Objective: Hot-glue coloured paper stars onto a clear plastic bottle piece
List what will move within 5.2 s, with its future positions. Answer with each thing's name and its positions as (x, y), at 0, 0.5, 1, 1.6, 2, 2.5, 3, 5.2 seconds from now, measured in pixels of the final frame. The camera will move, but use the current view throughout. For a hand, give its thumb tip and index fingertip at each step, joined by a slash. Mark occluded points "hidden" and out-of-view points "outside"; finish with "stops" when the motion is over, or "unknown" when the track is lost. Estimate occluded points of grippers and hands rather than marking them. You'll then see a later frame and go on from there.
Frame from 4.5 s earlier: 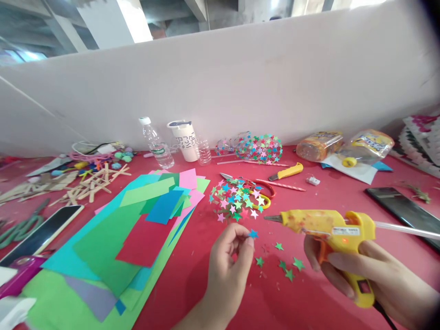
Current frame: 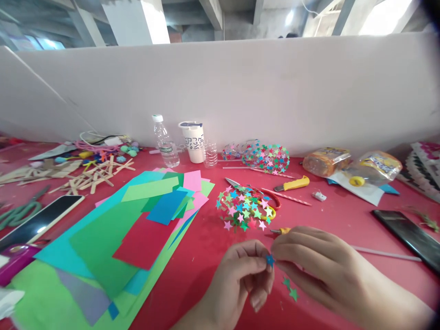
small blue paper star: (270, 261) (274, 261) (274, 249) (263, 256) (257, 252) (254, 252) (254, 251) hidden
left hand: (267, 259)/(270, 268) (267, 254)/(271, 264) (218, 219)/(226, 222) (232, 235)/(238, 229) (240, 242)/(247, 244) (244, 256)/(256, 247) (245, 255)/(257, 250) (229, 227)/(232, 234)
right hand: (284, 266)/(272, 262) (289, 267)/(278, 267) (284, 244)/(283, 255) (274, 253)/(271, 262) (267, 252)/(263, 258) (268, 256)/(260, 261) (267, 249)/(260, 259) (233, 248)/(229, 227)

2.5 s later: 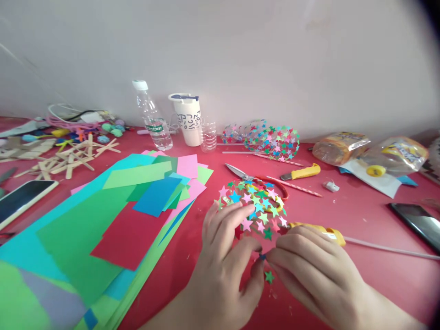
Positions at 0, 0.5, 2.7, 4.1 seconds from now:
star-covered green plastic bottle top: (253, 211) (252, 213) (248, 202) (244, 193)
left hand: (249, 261)/(266, 253) (251, 260)/(267, 256) (230, 225)/(234, 233) (197, 181)/(191, 191)
right hand: (281, 265)/(269, 269) (280, 256)/(270, 267) (238, 258)/(232, 229) (299, 199)/(291, 182)

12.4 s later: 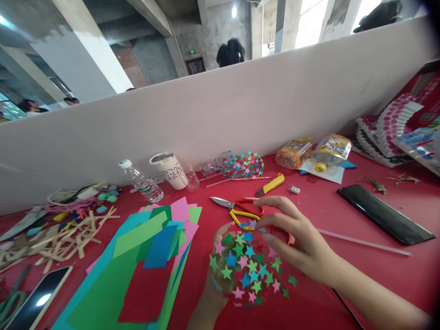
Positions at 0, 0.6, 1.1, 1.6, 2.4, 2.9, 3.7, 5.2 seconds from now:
yellow hot glue gun: (294, 238) (294, 238) (294, 238) (294, 238) (318, 241) (344, 237) stops
star-covered green plastic bottle top: (246, 266) (233, 239) (231, 233) (231, 234) (228, 233) (226, 232) (237, 241) (235, 285)
wire string light with white battery box: (294, 190) (294, 190) (294, 190) (294, 190) (294, 190) (294, 190) hidden (197, 208)
right hand: (264, 236)/(255, 231) (246, 219)/(244, 223) (244, 226)/(244, 223) (244, 229)/(243, 224) (343, 243)/(327, 237) outside unknown

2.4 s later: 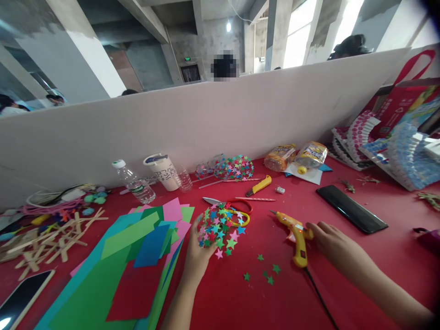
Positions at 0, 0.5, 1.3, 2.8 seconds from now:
yellow hot glue gun: (297, 233) (315, 225) stops
star-covered green plastic bottle top: (219, 229) (217, 228) (227, 237) (225, 275)
wire string light with white battery box: (280, 190) (280, 190) hidden (192, 201)
left hand: (216, 238)/(202, 216) (214, 236)/(198, 217) (221, 243)/(209, 220) (199, 203)/(200, 207)
right hand: (318, 235)/(306, 231) outside/(229, 324) unknown

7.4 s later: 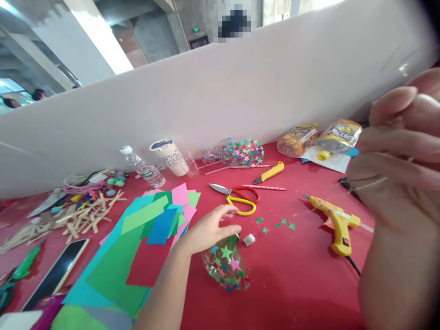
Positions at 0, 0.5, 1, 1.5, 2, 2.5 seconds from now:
star-covered green plastic bottle top: (225, 262) (227, 254) (209, 231) (207, 178) (217, 188) (173, 183)
wire string light with white battery box: (228, 221) (280, 248) (268, 246) (265, 244) (264, 246) (254, 247)
left hand: (241, 229)/(240, 215) (226, 249)/(226, 234) (199, 212)/(207, 211) (222, 191)/(225, 188) (221, 206)/(224, 197) (190, 189)/(196, 179)

